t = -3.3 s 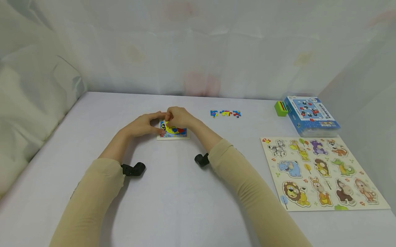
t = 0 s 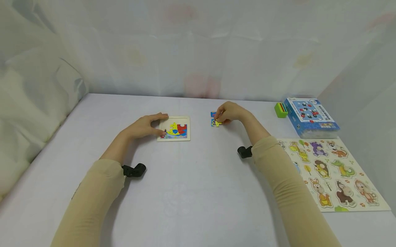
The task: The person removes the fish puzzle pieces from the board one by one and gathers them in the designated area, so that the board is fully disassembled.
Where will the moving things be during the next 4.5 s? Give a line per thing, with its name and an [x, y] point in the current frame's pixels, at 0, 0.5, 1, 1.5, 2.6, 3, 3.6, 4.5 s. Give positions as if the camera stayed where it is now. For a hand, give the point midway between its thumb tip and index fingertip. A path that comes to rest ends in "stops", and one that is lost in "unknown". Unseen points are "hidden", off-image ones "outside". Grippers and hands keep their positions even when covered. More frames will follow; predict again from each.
right hand: [213, 120] [213, 120] [209, 117] [192, 119] [168, 126] stops

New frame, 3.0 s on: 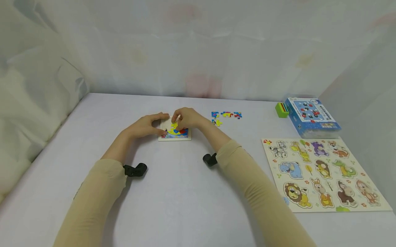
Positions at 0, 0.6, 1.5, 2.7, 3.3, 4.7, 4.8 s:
yellow fish-body puzzle piece: [174, 128] [175, 128] [175, 128] [175, 127] [175, 126] [204, 115] [208, 115]
right hand: [169, 126] [169, 127] [169, 127] [168, 127] [170, 124] [198, 110] [202, 110]

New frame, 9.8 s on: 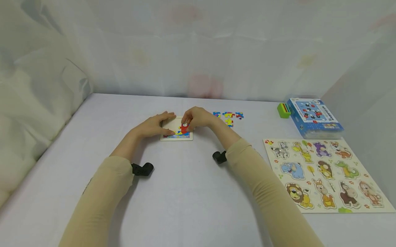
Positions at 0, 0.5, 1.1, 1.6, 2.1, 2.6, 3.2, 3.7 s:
red and blue fish-tail puzzle piece: [184, 128] [184, 128] [184, 128] [184, 127] [184, 128] [184, 127] [197, 115] [223, 109]
right hand: [180, 128] [180, 127] [180, 127] [180, 126] [180, 127] [180, 126] [193, 113] [219, 106]

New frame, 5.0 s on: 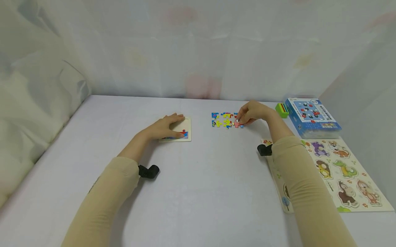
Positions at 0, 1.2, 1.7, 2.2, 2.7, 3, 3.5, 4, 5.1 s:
right hand: [235, 122] [235, 121] [215, 119] [193, 123] [174, 128] [167, 130] [163, 132] stops

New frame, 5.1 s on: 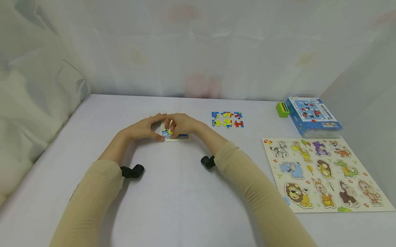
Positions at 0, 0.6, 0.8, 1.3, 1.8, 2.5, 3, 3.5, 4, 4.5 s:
light blue corner puzzle piece with red spots: [166, 134] [166, 134] [166, 134] [166, 133] [168, 127] [189, 123] [206, 126] [213, 128] [215, 132] [216, 134]
right hand: [163, 133] [163, 133] [162, 131] [161, 130] [166, 122] [186, 118] [204, 120] [210, 124] [213, 127] [213, 129]

